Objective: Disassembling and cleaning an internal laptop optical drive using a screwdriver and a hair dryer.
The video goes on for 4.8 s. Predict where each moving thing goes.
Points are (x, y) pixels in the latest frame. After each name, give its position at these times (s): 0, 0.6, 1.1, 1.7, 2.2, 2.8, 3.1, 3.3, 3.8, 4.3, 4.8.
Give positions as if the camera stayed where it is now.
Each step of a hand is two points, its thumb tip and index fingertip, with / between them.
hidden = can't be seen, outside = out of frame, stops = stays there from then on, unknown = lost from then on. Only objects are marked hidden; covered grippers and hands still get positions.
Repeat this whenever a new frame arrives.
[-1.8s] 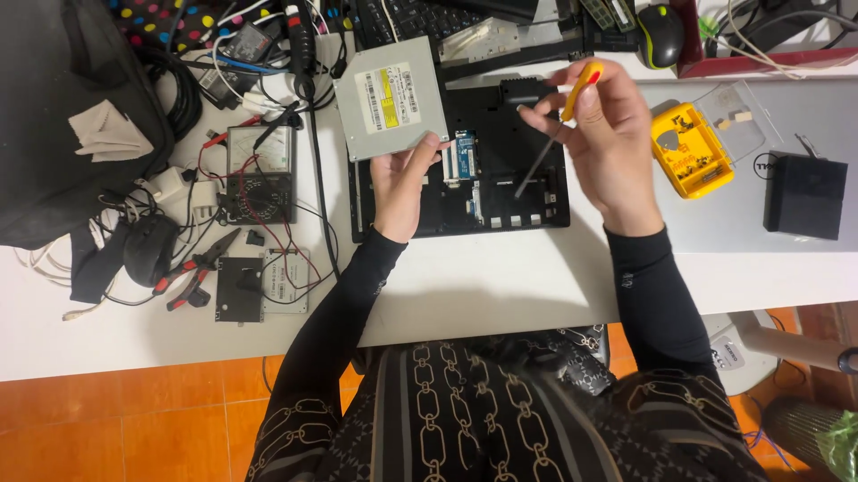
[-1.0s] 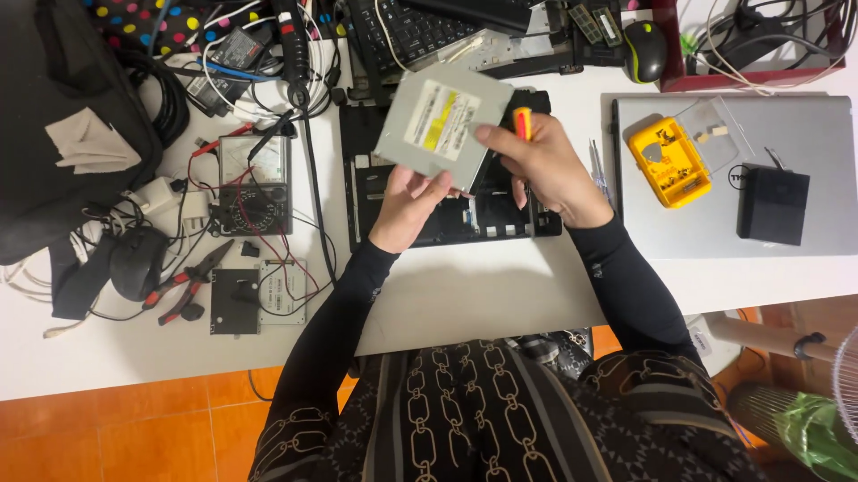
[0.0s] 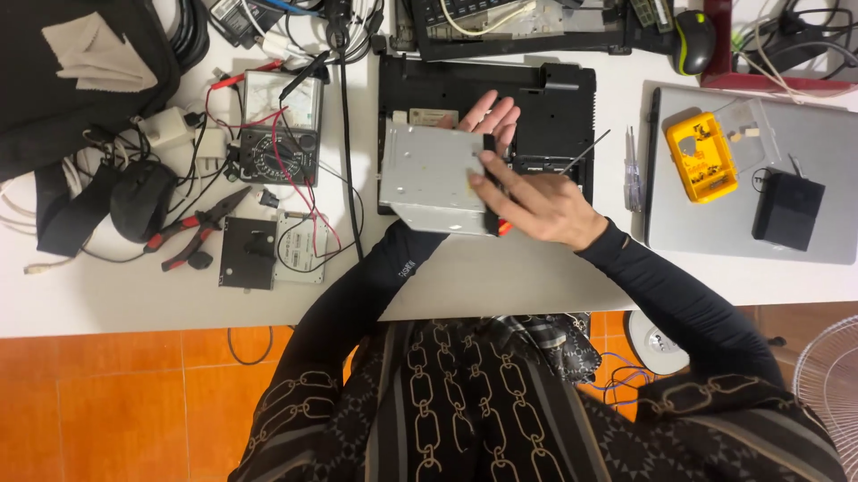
slim laptop optical drive: (437, 179) (489, 119) (464, 96) (451, 130) (470, 154) (467, 164) (482, 173) (487, 169) (498, 148) (493, 152) (508, 146)
labeled metal drive cover: hidden (489, 119) (464, 93) (450, 127) (471, 150) (469, 161) (484, 170) (492, 168) (504, 149) (498, 153) (514, 147)
yellow and red screwdriver: (530, 205) (552, 184) (540, 134) (795, 139) (648, 220) (639, 196) stops
left hand: (444, 116)/(492, 93) (440, 110)/(493, 89) (379, 107)/(462, 85) (373, 117)/(448, 86) (387, 127)/(491, 95) (397, 134)/(467, 95) (422, 145)/(460, 101) (450, 161)/(459, 102) (469, 154)/(466, 95) (465, 146)/(463, 90) (504, 159)/(474, 86)
right hand: (498, 190)/(478, 176) (514, 166)/(522, 161) (504, 131)/(510, 148) (816, 151)/(819, 144) (644, 245)/(652, 239) (579, 222)/(607, 178) (491, 223)/(515, 139) (493, 228)/(512, 133) (490, 211)/(519, 121) (495, 209)/(516, 125) (517, 205)/(524, 125)

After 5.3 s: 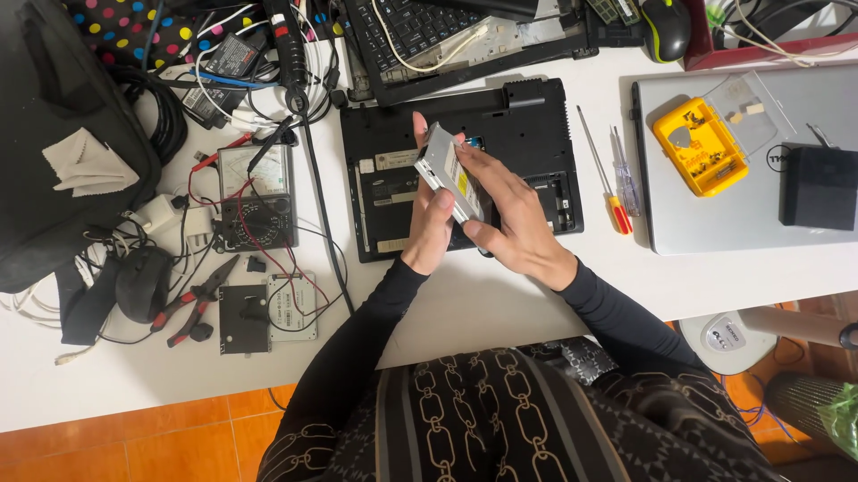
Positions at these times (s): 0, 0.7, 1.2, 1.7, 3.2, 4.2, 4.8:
slim laptop optical drive: (450, 174) (443, 196) (465, 155) (422, 192) (455, 222) (457, 232) (457, 250)
labeled metal drive cover: (459, 174) (446, 195) (470, 154) (424, 192) (466, 224) (466, 229) (467, 240)
left hand: (443, 195)/(416, 122) (387, 147)/(460, 124) (372, 183)/(425, 134) (359, 165)/(411, 125) (438, 195)/(451, 152) (468, 238)/(448, 148) (462, 258)/(470, 160)
right hand: (469, 228)/(462, 153) (480, 220)/(485, 130) (520, 151)/(503, 138) (466, 215)/(492, 148) (452, 278)/(454, 173) (467, 287)/(461, 175) (457, 301)/(467, 187)

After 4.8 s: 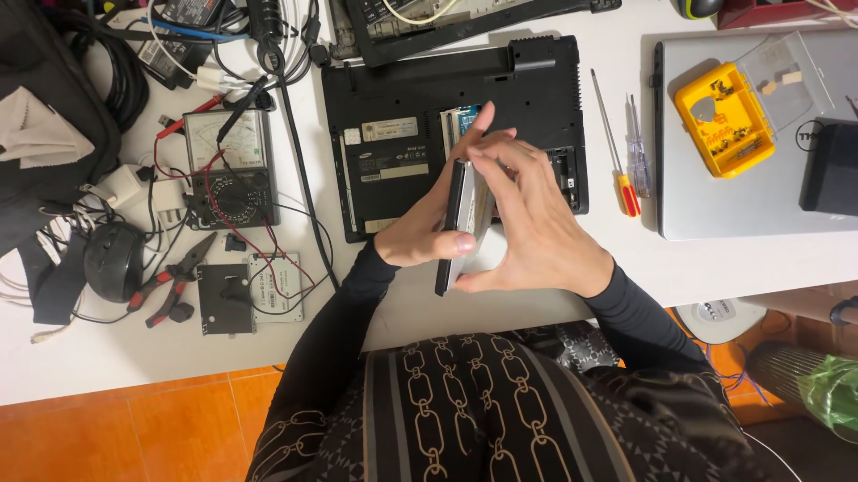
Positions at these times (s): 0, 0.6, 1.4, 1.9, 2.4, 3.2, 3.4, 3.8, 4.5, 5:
slim laptop optical drive: (460, 225) (456, 222) (421, 179) (450, 138) (465, 127) (443, 144) (445, 144) (434, 146) (455, 169) (465, 179)
labeled metal drive cover: (472, 214) (470, 212) (427, 179) hidden hidden hidden hidden hidden (466, 166) (476, 179)
left hand: (467, 238)/(479, 115) (458, 228)/(488, 123) (358, 124)/(434, 99) (401, 132)/(414, 95) (502, 198)/(415, 85) (488, 196)/(392, 91) (489, 196)/(393, 93) (483, 201)/(383, 95) (487, 238)/(426, 138) (491, 236)/(439, 149)
right hand: (458, 278)/(476, 154) (448, 270)/(480, 157) (463, 227)/(459, 159) (470, 195)/(466, 155) (497, 162)/(500, 168) (489, 186)/(486, 165) (486, 189)/(485, 168) (485, 190)/(485, 167) (473, 242)/(476, 108) (485, 252)/(466, 122)

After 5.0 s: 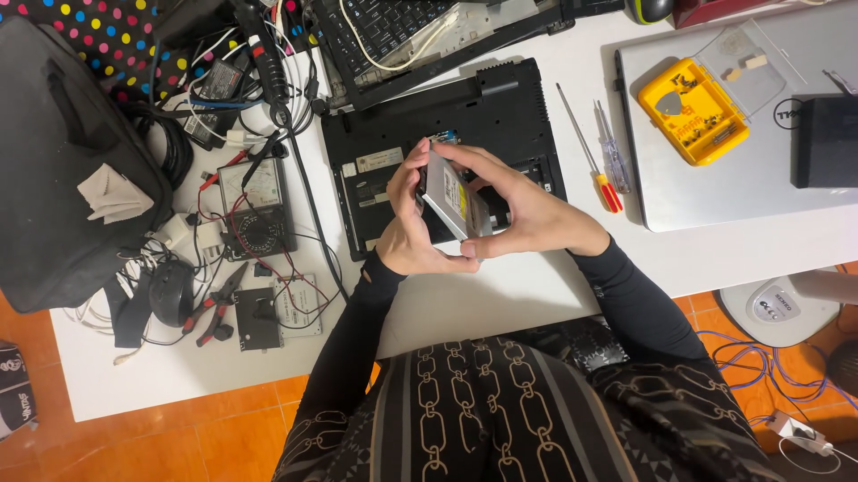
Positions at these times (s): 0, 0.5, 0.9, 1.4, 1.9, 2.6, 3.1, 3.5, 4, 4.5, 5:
slim laptop optical drive: (444, 197) (451, 204) (449, 204) (438, 209) (440, 215) (433, 214) (433, 180) (419, 161) (358, 134) (357, 139) (413, 178)
labeled metal drive cover: (453, 195) (447, 197) (445, 195) (436, 190) (440, 184) (485, 182) (510, 164) (510, 148) (533, 128) (520, 135) (466, 175)
left hand: (483, 248)/(412, 172) (487, 252)/(426, 194) (488, 253)/(431, 198) (490, 259)/(413, 208) (490, 257)/(396, 207) (483, 270)/(380, 204) (462, 249)/(461, 202) (393, 179)/(421, 158) (291, 153)/(331, 117) (292, 152)/(344, 108) (437, 205)/(430, 160)
right hand: (466, 258)/(438, 148) (459, 262)/(446, 146) (458, 261)/(443, 146) (459, 259)/(440, 148) (482, 240)/(440, 149) (529, 190)/(497, 165) (538, 172)/(496, 126) (545, 136)/(489, 104) (628, 72)/(517, 70) (599, 108)/(511, 76) (444, 228)/(469, 115)

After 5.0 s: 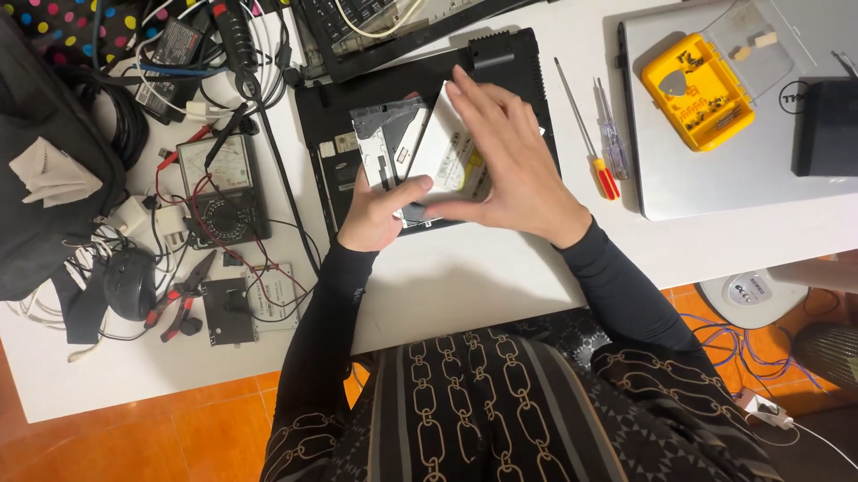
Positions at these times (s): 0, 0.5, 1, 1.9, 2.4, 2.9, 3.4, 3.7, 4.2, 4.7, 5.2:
slim laptop optical drive: (395, 154) (386, 142) (386, 136) (326, 120) (387, 124) (421, 108) (398, 140) (519, 51) (359, 82) (307, 99) (309, 91)
labeled metal drive cover: (456, 150) (471, 144) (520, 83) (488, 99) (459, 113) (459, 113) (459, 113) (459, 113) (471, 96) (506, 77) (570, 55)
left hand: (421, 184)/(414, 134) (395, 167)/(391, 111) (308, 130)/(344, 81) (223, 132)/(276, 74) (282, 131)/(337, 73) (301, 129)/(355, 93) (312, 129)/(372, 97) (302, 120)/(345, 74) (326, 121)/(337, 99) (270, 124)/(289, 91) (326, 130)/(320, 102)
right hand: (429, 209)/(457, 81) (497, 109)/(491, 104) (579, 52)/(562, 54) (552, 62)/(555, 48) (459, 137)/(446, 130) (454, 153)/(446, 123) (449, 160)/(430, 148) (564, 61)/(555, 60) (501, 79)/(538, 39) (572, 41)/(566, 47) (647, 35)/(635, 9)

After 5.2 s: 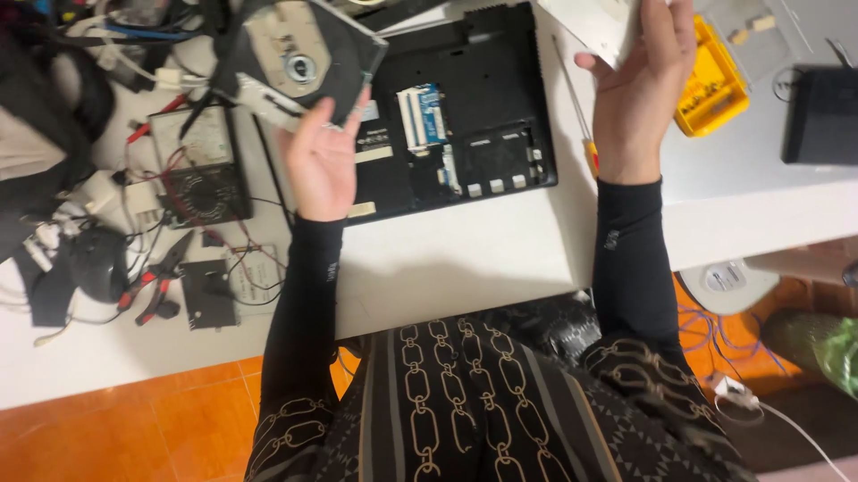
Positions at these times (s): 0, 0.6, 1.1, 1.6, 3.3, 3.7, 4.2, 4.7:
slim laptop optical drive: (298, 60) (361, 78) (357, 64) (359, 67) (235, 104) (210, 109) (118, 141) (164, 261)
labeled metal drive cover: (597, 24) (451, 82) (457, 91) (445, 78) hidden hidden hidden outside
left hand: (316, 105)/(310, 73) (394, 132)/(384, 89) (394, 121)/(383, 85) (402, 123)/(397, 87) (220, 166)/(211, 142) (180, 172)/(174, 141) (161, 169)/(84, 183) (114, 335)/(136, 272)
right hand: (662, 10)/outside (511, 58)/(502, 26) (475, 83)/(463, 72) (476, 79)/(469, 79) unknown

